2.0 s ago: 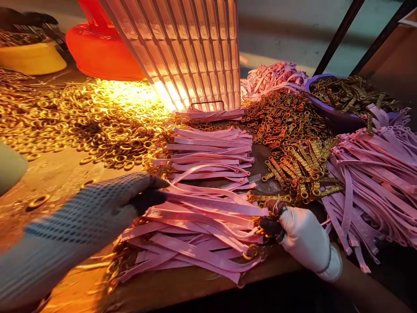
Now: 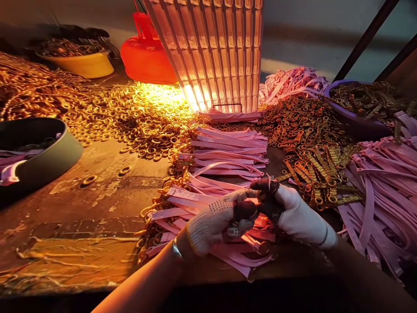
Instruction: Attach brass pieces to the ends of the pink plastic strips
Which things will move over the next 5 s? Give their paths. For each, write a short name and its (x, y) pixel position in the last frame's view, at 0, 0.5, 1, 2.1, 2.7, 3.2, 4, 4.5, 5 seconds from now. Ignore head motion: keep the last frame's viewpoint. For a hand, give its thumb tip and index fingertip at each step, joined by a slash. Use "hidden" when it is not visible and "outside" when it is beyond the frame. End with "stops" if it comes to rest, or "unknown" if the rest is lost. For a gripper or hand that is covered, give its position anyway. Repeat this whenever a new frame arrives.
pink plastic strip: hidden hidden hidden (232, 169) (227, 171) (226, 170) (214, 184) (216, 186) hidden
long patterned brass piece: (262, 193) (268, 189) (258, 194) (283, 187) (287, 188) (274, 185) (259, 194) (262, 196) (274, 198)
handful of small brass rings: (235, 226) (221, 211) hidden hidden hidden hidden hidden hidden hidden
left hand: (261, 207)/(259, 207) (236, 186)/(240, 185) (256, 201)/(256, 192) (266, 186)/(269, 187) (268, 188)/(268, 183) (261, 183)/(269, 179) (250, 204)/(250, 209) (254, 201)/(251, 211) (251, 194)/(257, 192)
right hand: (258, 210)/(248, 191) (264, 195)/(269, 180) (254, 202)/(253, 194) (290, 199)/(285, 194) (296, 204)/(286, 192) (289, 209)/(275, 186) (270, 204)/(265, 209) (272, 207)/(267, 210) unknown

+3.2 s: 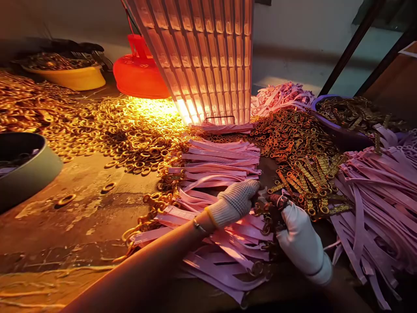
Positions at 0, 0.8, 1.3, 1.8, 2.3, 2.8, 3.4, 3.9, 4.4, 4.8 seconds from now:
pink plastic strip: (218, 184) (205, 201) (207, 203) hidden hidden hidden hidden hidden hidden hidden
pink plastic strip: hidden hidden hidden hidden hidden hidden (218, 187) (212, 185) (216, 186) (203, 199)
long patterned brass piece: (267, 199) (252, 209) (255, 210) (268, 212) (282, 213) (282, 213) (282, 213) (282, 213) hidden hidden
long patterned brass piece: hidden hidden hidden hidden (278, 180) (275, 178) (264, 200) (298, 176) (270, 190) (252, 199)
left hand: (254, 197)/(262, 192) (243, 221)/(243, 226) (247, 217)/(244, 228) (243, 210)/(250, 206) (238, 206)/(241, 198) (248, 207)/(244, 214) (258, 205)/(249, 214) (253, 187)/(252, 191) (254, 195)/(255, 196) (245, 198)/(238, 208)
right hand: (283, 224)/(268, 200) (263, 219)/(259, 225) (266, 222)/(261, 226) unknown

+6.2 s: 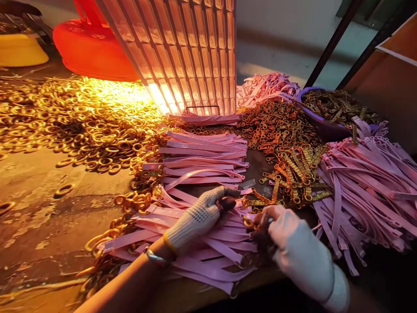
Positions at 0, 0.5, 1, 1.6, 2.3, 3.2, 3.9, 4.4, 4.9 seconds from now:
pink plastic strip: hidden hidden hidden hidden hidden hidden (198, 173) (193, 185) (183, 204)
long patterned brass piece: (257, 223) (273, 244) (273, 244) (273, 244) hidden hidden hidden hidden hidden
long patterned brass piece: hidden hidden (271, 187) (255, 193) (240, 198) (235, 206) (262, 189) hidden hidden
left hand: (234, 198)/(239, 198) (227, 193)/(230, 188) (214, 180)/(229, 187) (239, 198)/(241, 186) (227, 189)/(237, 196) (233, 212)/(234, 213) (229, 186)/(231, 178) unknown
right hand: (280, 231)/(269, 229) (276, 180)/(270, 181) (273, 201)/(263, 193) (264, 202)/(249, 189) (231, 199)/(244, 190) (243, 219)/(236, 210) (267, 205)/(260, 207) unknown

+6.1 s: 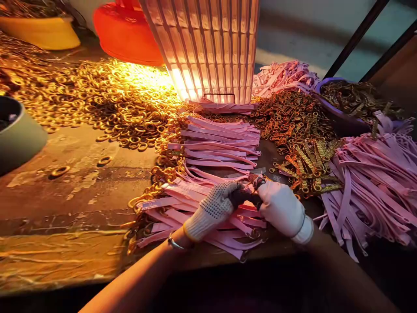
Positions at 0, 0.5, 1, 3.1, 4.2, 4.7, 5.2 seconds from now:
pink plastic strip: hidden hidden hidden (219, 161) (216, 174) (213, 177) hidden
long patterned brass piece: (255, 184) (284, 193) (285, 213) hidden hidden hidden hidden
long patterned brass piece: hidden hidden hidden (282, 173) (257, 179) (262, 190) (281, 195)
handful of small brass rings: hidden hidden (224, 202) hidden hidden hidden (230, 188)
left hand: (249, 191)/(251, 201) (246, 195)/(250, 197) (231, 179)/(243, 180) (254, 170)/(252, 166) (249, 186)/(247, 193) (246, 182)/(248, 180) (239, 166)/(250, 171)
right hand: (263, 197)/(258, 198) (270, 203)/(269, 207) unknown

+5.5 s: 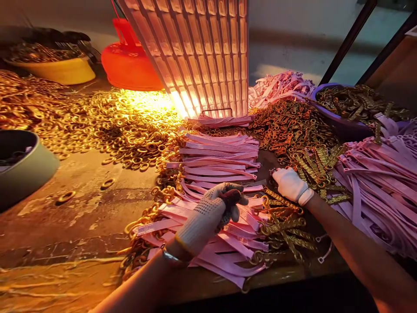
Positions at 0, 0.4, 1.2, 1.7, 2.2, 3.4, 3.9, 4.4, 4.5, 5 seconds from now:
pink plastic strip: hidden hidden hidden hidden hidden (212, 192) (231, 191) (223, 194) (223, 194) hidden
long patterned brass piece: (273, 175) (271, 177) (254, 202) (262, 204) (272, 183) (247, 199) (266, 201) (277, 197) stops
left hand: (239, 192)/(243, 194) (241, 200)/(243, 196) (254, 205)/(249, 214) (256, 208)/(257, 200) unknown
right hand: (279, 181)/(275, 180) (277, 181)/(275, 181) (263, 208)/(254, 205) (257, 227)/(265, 228) (282, 197)/(269, 184) (251, 210)/(251, 212) (269, 203)/(270, 201) unknown

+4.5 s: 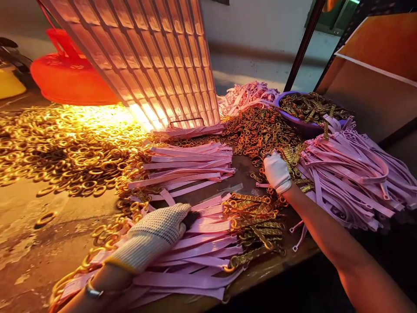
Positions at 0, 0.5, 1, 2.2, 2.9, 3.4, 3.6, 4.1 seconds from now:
long patterned brass piece: hidden (269, 163) (275, 164) hidden (232, 200) (220, 205) (224, 203) (221, 207)
left hand: (182, 222)/(190, 210) (180, 191)/(188, 184) (200, 194)/(200, 179) (196, 219)/(195, 196) (202, 218)/(198, 203) (205, 218)/(208, 204) (207, 224)/(216, 206) (217, 215)/(219, 201)
right hand: (272, 154)/(268, 163) (271, 167)/(270, 174) (278, 162)/(274, 150) unknown

